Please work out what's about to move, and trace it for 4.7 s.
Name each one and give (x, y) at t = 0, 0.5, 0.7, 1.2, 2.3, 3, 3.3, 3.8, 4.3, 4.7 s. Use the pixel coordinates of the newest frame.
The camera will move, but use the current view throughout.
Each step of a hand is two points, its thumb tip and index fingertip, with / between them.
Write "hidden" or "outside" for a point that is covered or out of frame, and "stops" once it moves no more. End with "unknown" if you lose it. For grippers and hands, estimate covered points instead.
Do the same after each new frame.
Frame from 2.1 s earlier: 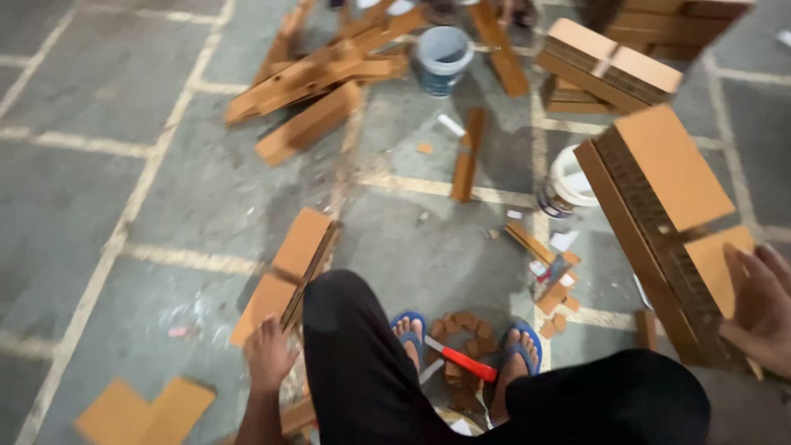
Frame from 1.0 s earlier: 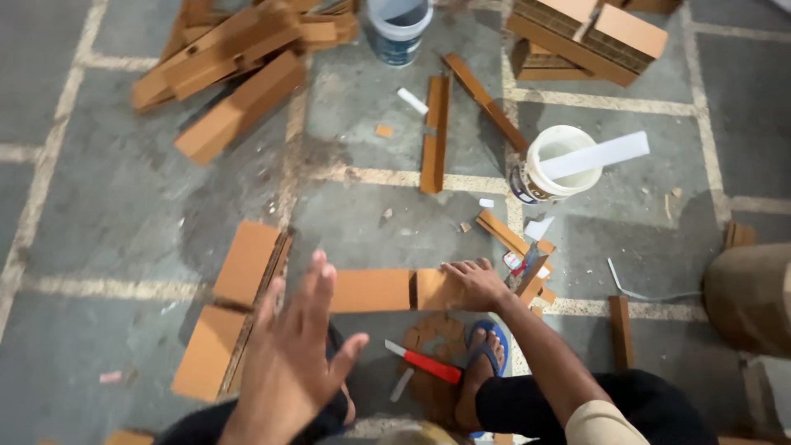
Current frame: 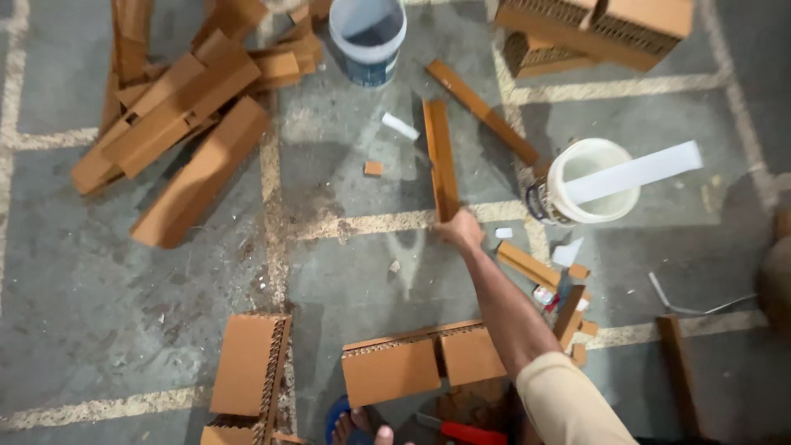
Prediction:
brown cardboard angle strip: (441, 163) (472, 379) outside outside outside outside outside outside outside outside
right hand: (433, 228)/(452, 224) (444, 388)/(430, 337) outside/(455, 427) outside/(447, 442) outside/(509, 397) outside/(449, 437) outside/(453, 441) (525, 425)/(517, 390) outside/(449, 426) outside

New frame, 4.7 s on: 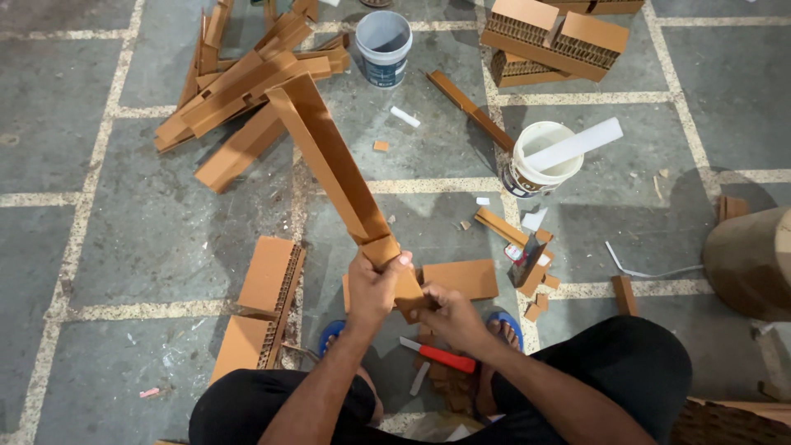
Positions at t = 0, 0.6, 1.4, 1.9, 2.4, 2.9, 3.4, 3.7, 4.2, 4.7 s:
notched honeycomb cardboard block: (421, 284) (421, 284) (421, 284) (410, 273) (419, 270) (423, 274) (418, 266) (413, 260) (418, 261) (429, 267)
brown cardboard angle strip: (367, 229) (418, 232) (429, 233) (416, 266) (419, 270) (419, 278) (415, 271) (417, 265) (417, 265) (426, 274)
left hand: (406, 256)/(401, 249) (416, 284)/(419, 245) (338, 251)/(315, 233) (397, 317)/(389, 262) (390, 317)/(393, 269) (390, 315)/(393, 275) (342, 273)/(327, 269) (341, 272)/(336, 264) (369, 271)/(346, 252) (412, 301)/(415, 264)
right hand: (417, 313)/(412, 303) (442, 286)/(417, 269) (466, 251)/(464, 232) (452, 270)/(441, 253) (441, 305)/(435, 259) (439, 306)/(432, 271) (484, 257)/(495, 247) (484, 258)/(489, 247) (468, 262)/(487, 243) (438, 302)/(437, 258)

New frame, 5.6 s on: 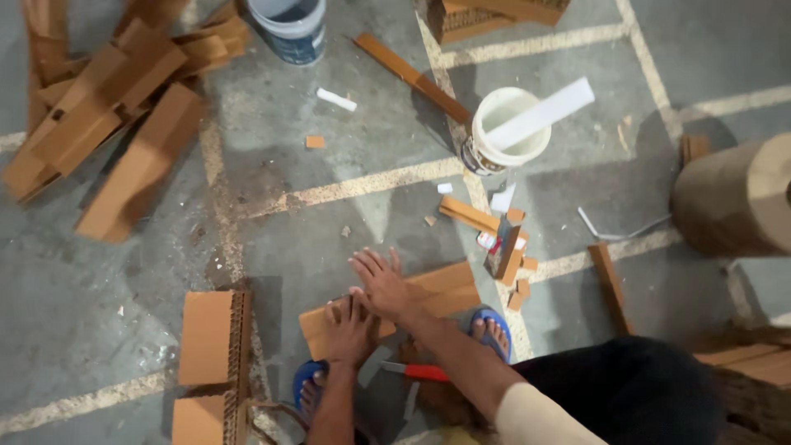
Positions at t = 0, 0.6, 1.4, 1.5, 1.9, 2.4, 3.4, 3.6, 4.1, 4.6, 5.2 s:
notched honeycomb cardboard block: (392, 311) (385, 319) (398, 315) (406, 312) (414, 320) (393, 322) (411, 297) (395, 323) (422, 298) (424, 305) (406, 305)
brown cardboard angle strip: (389, 295) (383, 302) (395, 298) (402, 296) (409, 305) (389, 306) (413, 308) (397, 333) hidden hidden (408, 317)
left hand: (377, 335)/(373, 302) (368, 335)/(373, 300) (396, 319)/(371, 277) (383, 298)/(355, 269) (326, 301)/(319, 311) (279, 302)/(291, 308) (383, 281)/(369, 264) (398, 299)/(382, 285) (415, 284)/(405, 274) (411, 276)/(401, 266) (405, 290)/(392, 280)
right hand: (355, 295)/(356, 266) (418, 265)/(428, 252) (461, 240)/(466, 243) unknown

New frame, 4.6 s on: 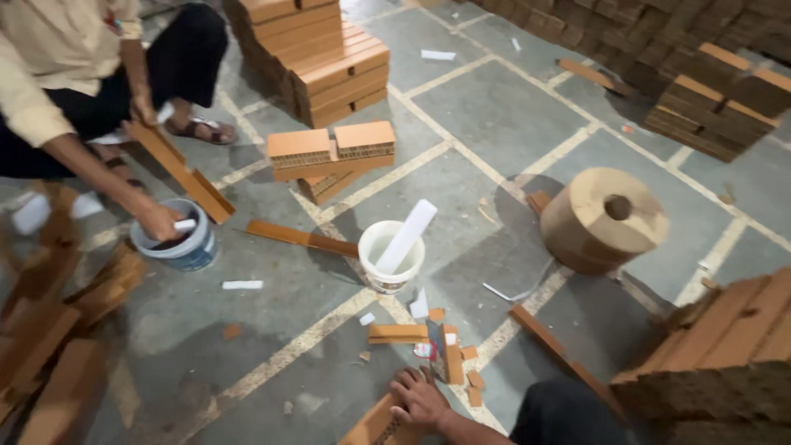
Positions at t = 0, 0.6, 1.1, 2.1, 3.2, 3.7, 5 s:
notched honeycomb cardboard block: (386, 424) (369, 436) (361, 432) (370, 443) stops
left hand: (359, 403)/(346, 399) (360, 421)/(344, 418) (349, 424)/(329, 425) (350, 440)/(328, 441) outside outside (358, 429)/(347, 429)
right hand: (391, 412)/(392, 386) (362, 420)/(359, 395) (361, 418)/(355, 395) (365, 428)/(360, 400) (389, 391)/(392, 375) (390, 390)/(393, 374) (362, 425)/(361, 404)

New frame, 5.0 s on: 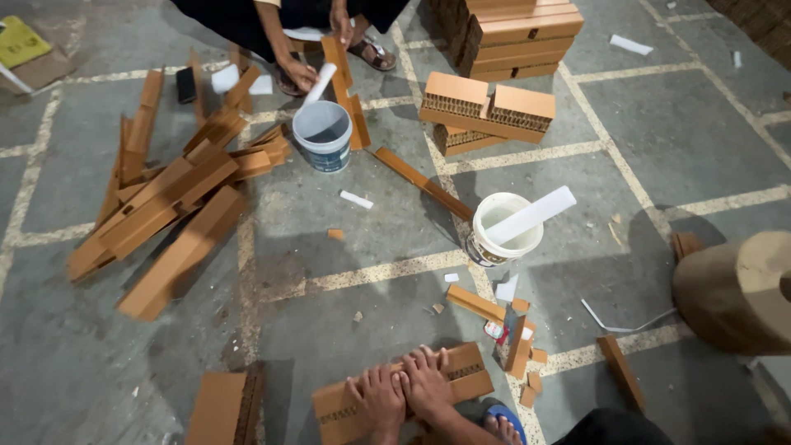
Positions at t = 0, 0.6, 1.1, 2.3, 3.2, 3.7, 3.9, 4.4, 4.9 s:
notched honeycomb cardboard block: (403, 392) (398, 404) (399, 409) (392, 391) (403, 393) (395, 396) (396, 398) (399, 390) (405, 390)
brown cardboard angle strip: (405, 405) (401, 416) (403, 423) (390, 375) (399, 380) (391, 381) (390, 383) (395, 375) (402, 376)
left hand: (395, 376)/(386, 370) (380, 389)/(365, 383) (298, 406)/(299, 406) (388, 419)/(379, 359) (358, 383)/(352, 378) (324, 396)/(306, 387) (303, 401)/(309, 418) (339, 390)/(317, 379) (414, 403)/(385, 366)
right hand: (401, 375)/(406, 357) (414, 384)/(417, 361) (461, 350)/(461, 340) (411, 409)/(404, 354) (357, 377)/(359, 351) (442, 333)/(447, 331) (443, 330)/(447, 330) (452, 323)/(454, 324) (412, 231)/(423, 206)

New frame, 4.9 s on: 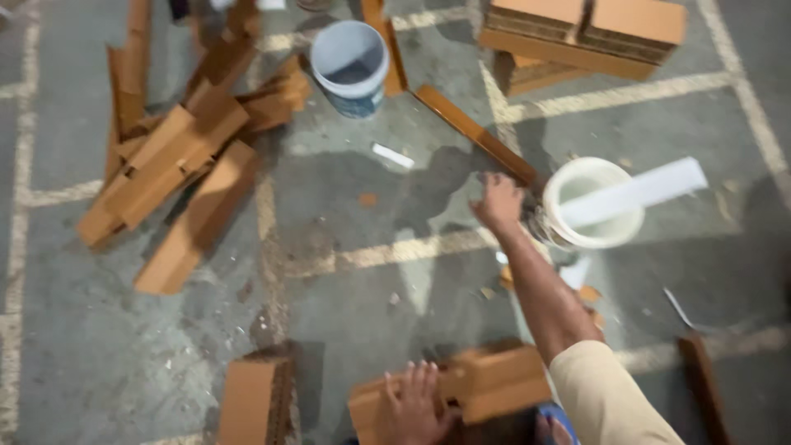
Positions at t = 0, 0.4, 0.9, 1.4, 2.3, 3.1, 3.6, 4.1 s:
notched honeycomb cardboard block: (451, 396) (450, 385) (448, 383) (442, 385) outside stops
brown cardboard angle strip: (450, 381) (448, 375) (446, 376) (440, 378) outside stops
brown cardboard angle strip: (480, 136) (487, 128) (472, 138) (459, 153) (437, 355) (323, 436) (347, 403) outside
left hand: (459, 408)/(429, 364) (443, 386)/(433, 363) (438, 379)/(434, 369) (446, 389)/(428, 369) (439, 359)/(438, 336) (385, 405)/(376, 382) (396, 433)/(389, 381) outside
right hand: (471, 204)/(489, 175) (486, 165)/(525, 131) (484, 181)/(499, 165) (457, 193)/(488, 174) (446, 410)/(444, 370) outside outside outside/(774, 383)

